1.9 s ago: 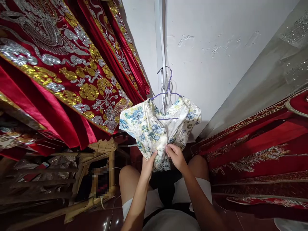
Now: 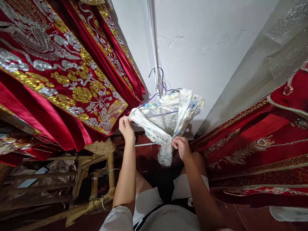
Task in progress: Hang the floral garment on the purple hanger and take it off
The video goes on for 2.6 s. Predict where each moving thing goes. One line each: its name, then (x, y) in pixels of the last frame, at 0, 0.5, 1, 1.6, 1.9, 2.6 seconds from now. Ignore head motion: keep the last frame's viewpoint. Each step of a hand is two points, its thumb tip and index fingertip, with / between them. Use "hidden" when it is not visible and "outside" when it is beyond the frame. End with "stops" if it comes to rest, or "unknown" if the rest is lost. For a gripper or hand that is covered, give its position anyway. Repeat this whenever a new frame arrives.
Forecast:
white floral garment: (165, 123) (166, 124) (164, 152) (163, 139) (159, 138) (159, 134)
left hand: (125, 115)/(127, 120) (134, 125)/(137, 125) (161, 132)/(163, 134) (146, 147)/(144, 154) (136, 134)/(133, 138) (135, 111)/(137, 111)
right hand: (173, 139)/(173, 146) (164, 141)/(163, 148) (168, 134)/(162, 142) (169, 112)/(166, 110) (180, 118)/(180, 119) (181, 123)/(178, 124)

